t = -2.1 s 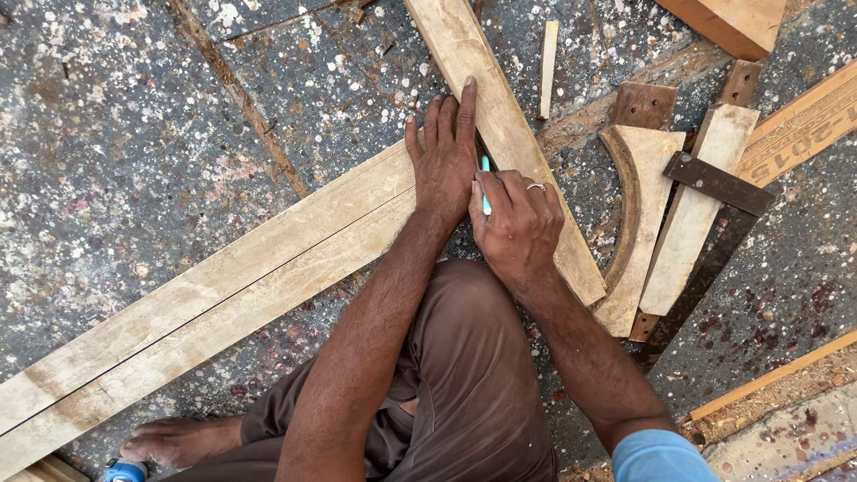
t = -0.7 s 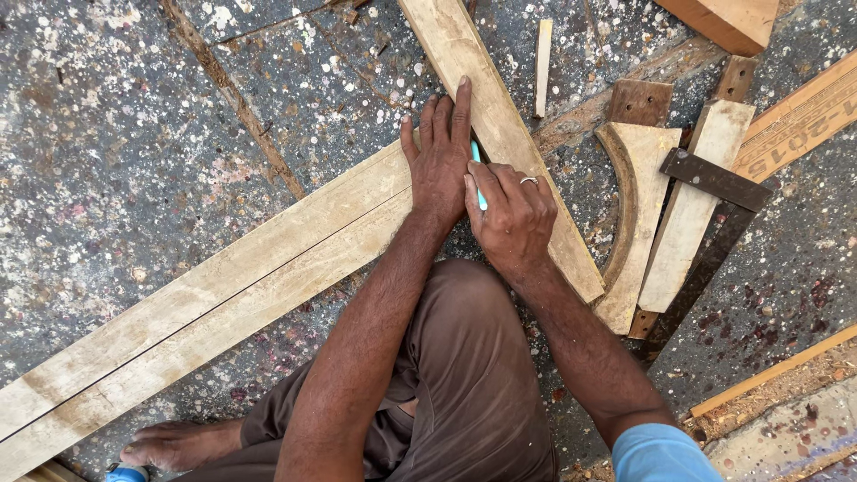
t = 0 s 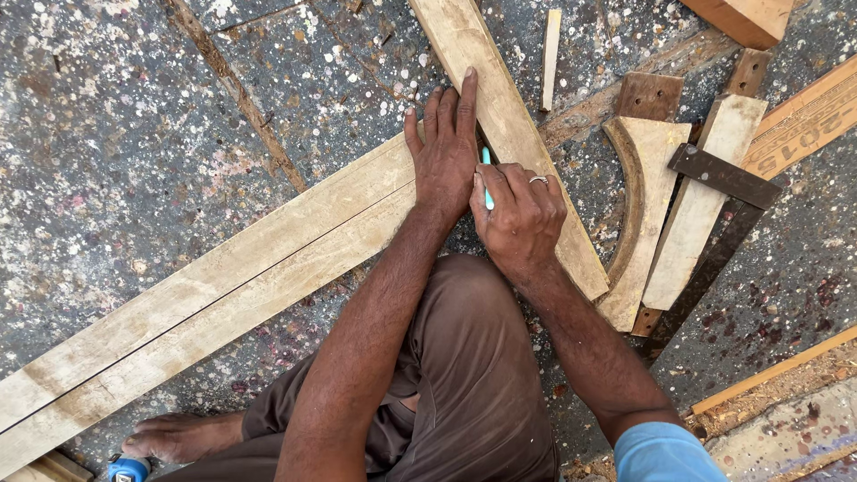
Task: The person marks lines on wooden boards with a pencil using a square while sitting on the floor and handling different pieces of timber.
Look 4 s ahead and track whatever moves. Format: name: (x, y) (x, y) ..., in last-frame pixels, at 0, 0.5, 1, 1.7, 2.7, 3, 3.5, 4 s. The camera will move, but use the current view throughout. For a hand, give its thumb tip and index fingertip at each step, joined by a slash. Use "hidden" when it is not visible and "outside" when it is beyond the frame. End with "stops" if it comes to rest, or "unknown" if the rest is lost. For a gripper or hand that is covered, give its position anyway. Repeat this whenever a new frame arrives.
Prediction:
turquoise pencil: (487, 178) (576, 159) (574, 139) (647, 177) (606, 309) (667, 353) (654, 343) (634, 334)
short pale timber rail: (501, 110) (491, 94) (478, 61) (561, 61) (562, 123) (629, 164) (598, 167) (569, 179)
long pale plank with brown end stain: (221, 321) (221, 321) (221, 321) (221, 321) (142, 345) (157, 331) (171, 321) (168, 335)
long pale plank: (208, 280) (208, 280) (208, 280) (208, 280) (127, 298) (143, 283) (154, 280) (147, 290)
left hand: (469, 138)/(468, 74) (532, 182)/(469, 76) (532, 181)/(459, 74) (438, 153)/(351, 93) (254, 356)/(200, 284) (294, 308)/(257, 209) (302, 300)/(278, 212) (292, 310)/(254, 216)
right hand: (477, 176)/(485, 163) (526, 191)/(549, 162) (513, 208)/(562, 149) (553, 234)/(619, 174) (532, 326)/(601, 291) (587, 371)/(654, 341) (587, 362)/(647, 329) (568, 357)/(627, 323)

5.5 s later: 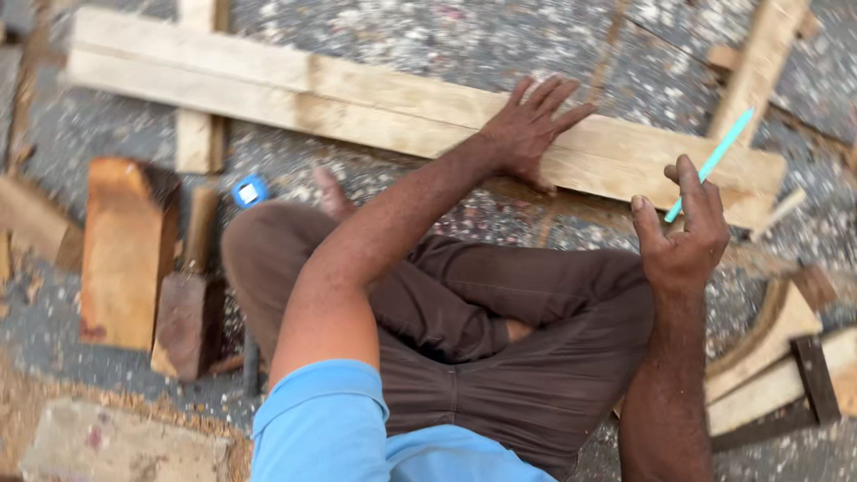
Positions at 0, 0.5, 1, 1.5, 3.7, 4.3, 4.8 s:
turquoise pencil: (711, 163) (279, 18) (264, 4) outside (353, 49) (515, 46) (514, 43)
long pale plank with brown end stain: (422, 134) (408, 145) (363, 115) (338, 113) (453, 93) (411, 81) (432, 71)
long pale plank: (428, 96) (414, 104) (384, 77) (373, 68) (446, 33) stops
grooved timber rail with knot: (201, 127) (201, 127) (196, 103) (169, 112) (113, 322) (165, 148) (165, 148)
left hand: (539, 192)/(586, 104) (197, 126)/(132, 96) (221, 125)/(176, 109) (203, 148)/(154, 131) outside/(56, 480) (384, 83)/(394, 58) (393, 80)/(395, 59)
right hand: (639, 202)/(680, 163) (294, 144)/(279, 39) (294, 130)/(273, 31) (294, 123)/(266, 17) (364, 107)/(353, 70) (513, 110)/(506, 65) (504, 101)/(508, 69)

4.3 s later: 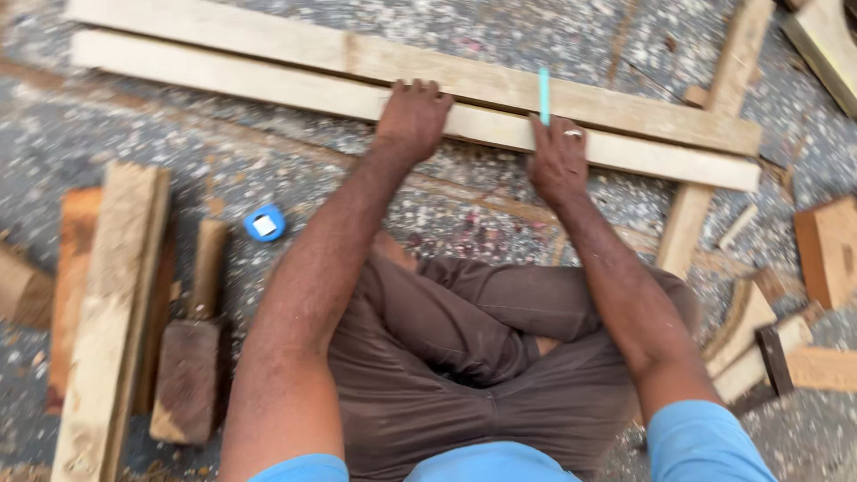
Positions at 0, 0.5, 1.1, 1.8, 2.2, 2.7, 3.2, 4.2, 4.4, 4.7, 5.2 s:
turquoise pencil: (545, 99) (556, 100) (783, 134) (761, 182) (770, 174) (769, 176) (762, 179) (774, 171) stops
long pale plank with brown end stain: (449, 120) (482, 116) (517, 117) (517, 120) (518, 120) (529, 120) (529, 119) (525, 115) stops
long pale plank: (449, 76) (449, 76) (449, 76) (497, 85) (498, 85) (508, 84) stops
left hand: (432, 123)/(444, 100) (449, 123)/(447, 102) (456, 133)/(470, 93) (459, 139)/(466, 90) stops
right hand: (537, 155)/(536, 115) (541, 149)/(548, 122) (758, 136)/(778, 124) (752, 184)/(750, 181) (750, 182)/(758, 174) stops

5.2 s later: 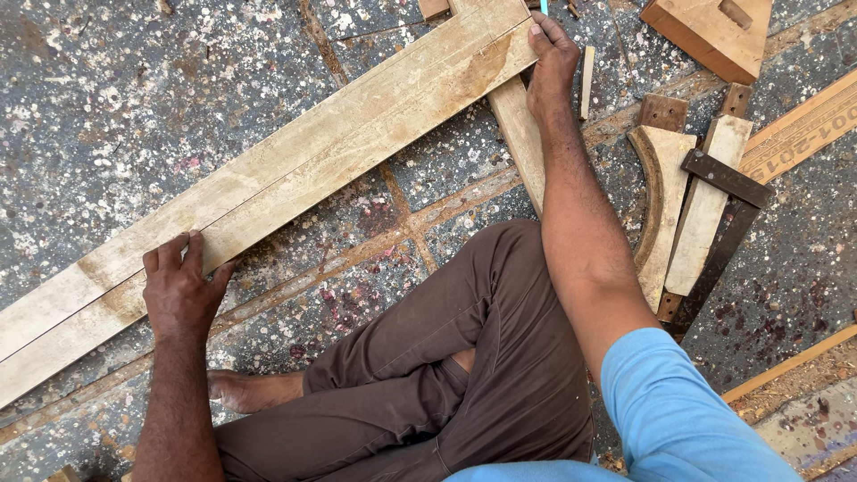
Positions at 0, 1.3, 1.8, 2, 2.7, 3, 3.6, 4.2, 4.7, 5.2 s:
turquoise pencil: (544, 8) outside (475, 29) (439, 44) (315, 97) (276, 131) (218, 254) (73, 327) outside outside
long pale plank with brown end stain: (254, 217) (243, 221) (252, 226) (250, 222) (237, 214) (226, 210) (173, 263) (24, 345) stops
long pale plank: (237, 182) (220, 188) (226, 196) (221, 192) (207, 177) (196, 178) (161, 182) stops
left hand: (233, 269)/(195, 237) (221, 268)/(187, 239) (222, 304)/(139, 233) (209, 300)/(126, 229) (76, 451)/outside outside outside unknown
right hand: (535, 34)/(534, 16) (535, 32)/(531, 19) (518, 82)/(518, 64) (505, 61)/(508, 37) (340, 124)/(311, 118) (299, 152)/(272, 150) (247, 269)/(224, 263) (112, 337)/(90, 335) (22, 367)/outside outside

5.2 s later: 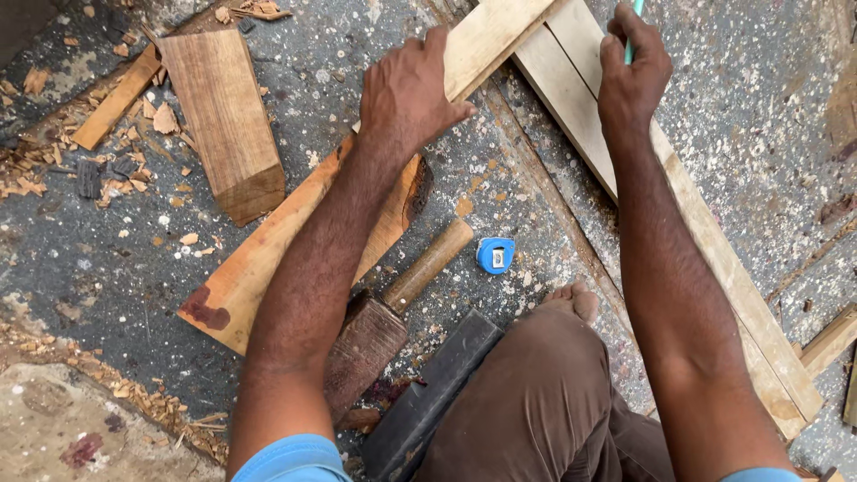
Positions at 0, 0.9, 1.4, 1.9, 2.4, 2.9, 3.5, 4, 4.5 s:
turquoise pencil: (635, 16) outside outside outside hidden hidden hidden hidden hidden
long pale plank with brown end stain: (589, 134) (589, 134) (589, 134) (577, 137) (520, 108) stops
long pale plank: (683, 198) (683, 198) (683, 198) (609, 39) (524, 54) stops
grooved timber rail with knot: (502, 29) outside outside outside outside outside outside stops
left hand: (466, 111)/(430, 32) (459, 118)/(449, 67) (458, 139)/(433, 53) (452, 133)/(431, 54) (454, 122)/(435, 46) (449, 115)/(437, 47) (456, 109)/(440, 40) stops
right hand: (612, 41)/(612, 16) outside outside (538, 92)/outside outside outside outside outside outside

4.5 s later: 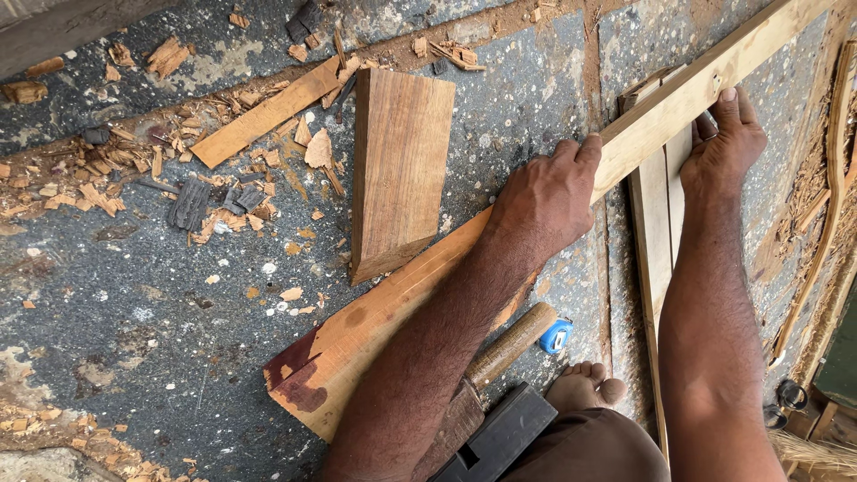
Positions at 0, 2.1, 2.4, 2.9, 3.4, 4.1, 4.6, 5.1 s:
turquoise pencil: hidden hidden hidden hidden hidden (748, 478) outside outside
grooved timber rail with knot: (700, 83) (592, 161) (591, 162) (591, 159) (590, 160) (597, 114) hidden hidden
left hand: (580, 195)/(584, 130) (554, 225)/(554, 150) (553, 225)/(553, 152) (552, 222)/(553, 148) (553, 220)/(558, 146) (528, 177)/(527, 126) unknown

